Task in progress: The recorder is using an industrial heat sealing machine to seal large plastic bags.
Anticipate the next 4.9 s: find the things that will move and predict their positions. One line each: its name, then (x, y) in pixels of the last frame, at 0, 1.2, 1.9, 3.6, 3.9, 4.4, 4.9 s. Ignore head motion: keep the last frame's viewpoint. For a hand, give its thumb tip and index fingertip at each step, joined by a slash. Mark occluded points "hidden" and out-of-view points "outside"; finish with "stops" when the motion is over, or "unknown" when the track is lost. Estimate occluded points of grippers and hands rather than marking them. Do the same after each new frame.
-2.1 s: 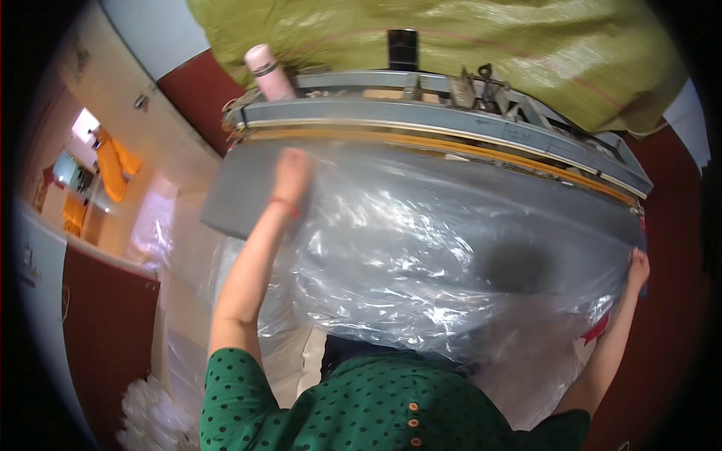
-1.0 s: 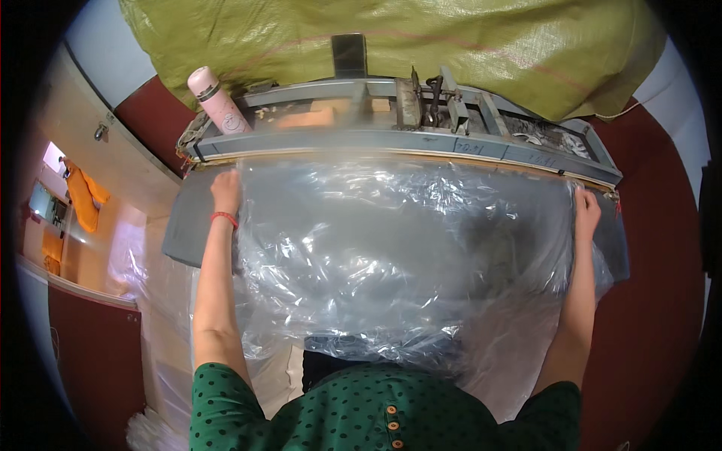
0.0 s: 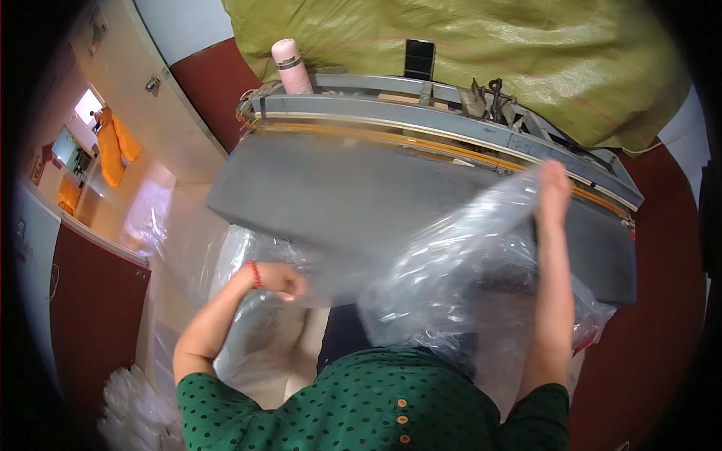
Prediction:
large clear plastic bag: (446, 271) (445, 264) (462, 286) (432, 248) (433, 254) (434, 266) (460, 241)
left hand: (294, 292)/(300, 292) (198, 155)/(196, 156) (497, 348)/(497, 338) (293, 203)/(292, 199) (330, 185)/(323, 181) (333, 202)/(329, 198) (310, 143)/(314, 146)
right hand: (549, 166)/(542, 167) (622, 257)/(623, 257) (625, 263)/(623, 271) (627, 263)/(626, 269) (626, 263)/(626, 269) (642, 286)/(638, 283) (640, 248)/(637, 249)

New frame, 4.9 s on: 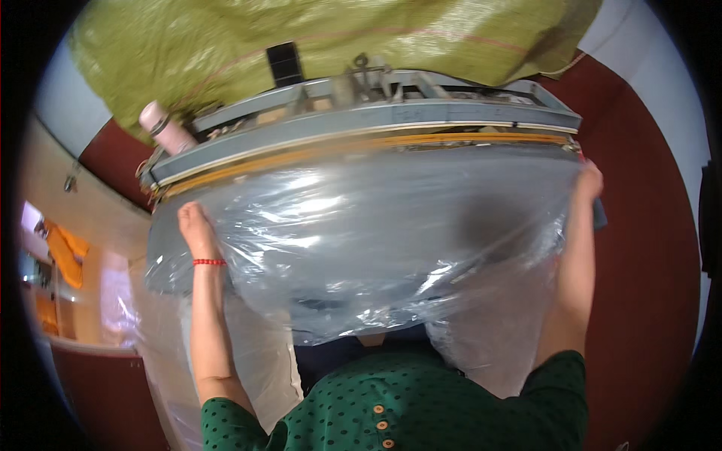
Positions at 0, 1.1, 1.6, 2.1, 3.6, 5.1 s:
large clear plastic bag: (378, 242) (357, 235) (339, 252) (377, 265) (368, 249) (439, 267)
left hand: (201, 200)/(206, 201) (191, 203)/(187, 202) (202, 272)/(191, 259) (308, 339)/(332, 328) (217, 198)/(213, 200) (299, 329)/(296, 308)
right hand: (594, 167)/(591, 168) (452, 121)/(457, 110) (512, 169)/(515, 171) (556, 186)/(559, 189) (570, 186)/(568, 189) (546, 253)/(554, 256)

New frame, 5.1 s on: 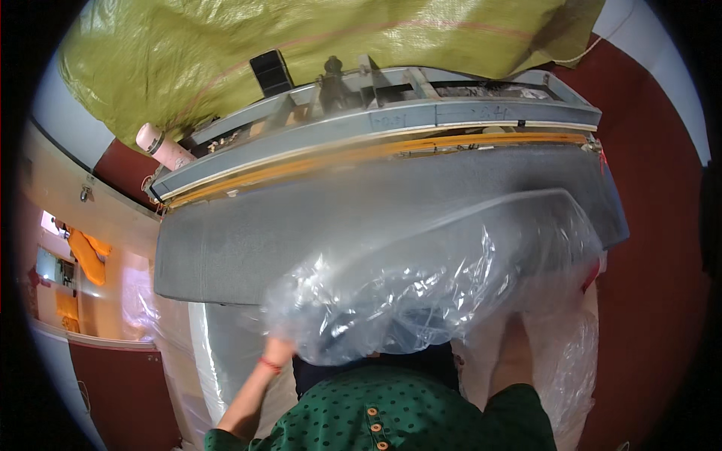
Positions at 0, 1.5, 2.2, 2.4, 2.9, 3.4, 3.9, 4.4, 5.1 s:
large clear plastic bag: (434, 282) (522, 319) hidden hidden hidden hidden hidden hidden hidden
large clear plastic bag: hidden (198, 338) (205, 373) (208, 379) (203, 380) (202, 367) (235, 376) (349, 367) (272, 288)
left hand: (296, 337)/(294, 317) (245, 316)/(240, 306) (250, 370)/(249, 370) (302, 377)/(302, 376) (308, 365)/(309, 356) (363, 378)/(363, 361) (212, 300)/(217, 298) (278, 355)/(286, 343) (165, 287)/(163, 280)
right hand: (555, 269)/(564, 271) (578, 322)/(578, 316) (373, 323)/(365, 306) (310, 359)/(287, 339) (386, 328)/(391, 333) (457, 299)/(454, 309) (411, 357)/(411, 341) (681, 237)/(685, 219) (461, 209)/(469, 217)

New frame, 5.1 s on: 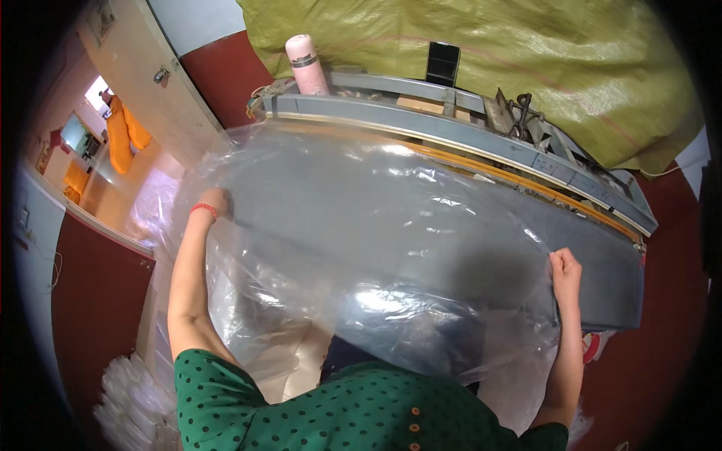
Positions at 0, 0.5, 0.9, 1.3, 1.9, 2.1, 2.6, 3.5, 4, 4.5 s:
large clear plastic bag: (378, 254) (408, 281) (490, 279) (454, 271) (359, 255) (291, 286) (261, 313) (327, 284) (514, 287) (505, 306)
left hand: (228, 203)/(228, 195) (333, 172)/(326, 151) (333, 180)/(323, 159) (256, 165)/(252, 152) (208, 202)/(204, 194) (205, 297)/(192, 294) (209, 412)/(209, 414) (233, 154)/(232, 151) (395, 144)/(396, 152) (411, 187)/(407, 195)
right hand: (556, 253)/(557, 262) (552, 328)/(550, 321) (678, 277)/(684, 270) (605, 277)/(615, 271) (595, 253)/(604, 243) (614, 231)/(621, 224) (574, 196)/(582, 179) (401, 345)/(404, 331) (665, 287)/(659, 287) (643, 293)/(632, 289)

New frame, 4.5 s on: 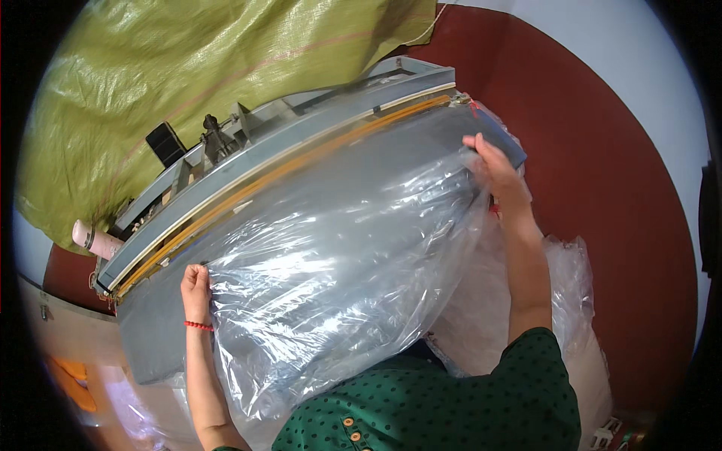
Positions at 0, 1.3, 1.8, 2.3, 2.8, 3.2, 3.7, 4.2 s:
large clear plastic bag: (338, 288) (327, 277) (296, 309) (204, 341) (269, 322) (273, 318) (285, 287) (288, 277)
left hand: (205, 265)/(207, 273) (214, 272)/(214, 280) (210, 339)/(213, 329) (79, 366)/(69, 356) (177, 333)/(162, 316) (162, 296)/(157, 291) (131, 295)/(135, 295) (128, 285)/(133, 289)
right hand: (485, 137)/(470, 145) (434, 137)/(445, 138) (430, 135)/(433, 134) (453, 127)/(457, 126) (488, 133)/(490, 133) (508, 132)/(510, 133) (463, 106)/(466, 107) (437, 103)/(440, 105)

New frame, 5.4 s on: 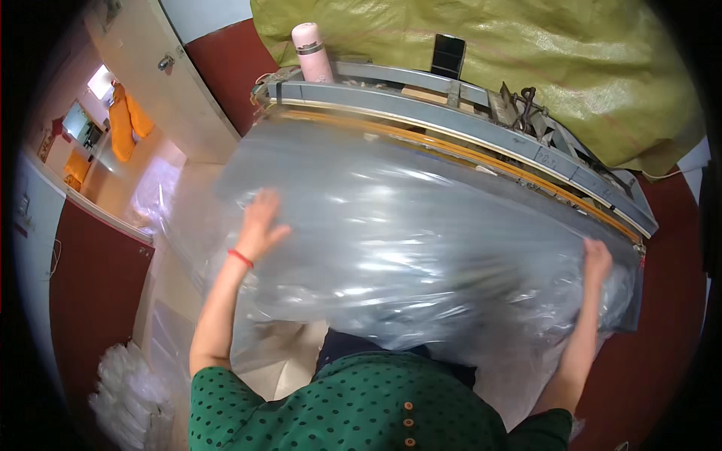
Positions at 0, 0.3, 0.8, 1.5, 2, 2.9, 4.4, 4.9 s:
large clear plastic bag: (412, 254) (426, 284) (428, 286) (409, 268) (415, 269) (411, 266) (451, 239) (391, 245)
left hand: (288, 229)/(282, 195) (360, 264)/(366, 232) (328, 256)/(338, 246) (286, 212)/(283, 184) (300, 167)/(296, 159) (307, 161)/(303, 155) (281, 117)/(281, 117) (253, 177)/(245, 166)
right hand: (581, 239)/(582, 243) (630, 295)/(631, 302) (631, 295)/(632, 301) (633, 300)/(634, 306) (633, 300)/(634, 306) (643, 321)/(641, 320) (619, 191)/(627, 190) (528, 207)/(530, 210)

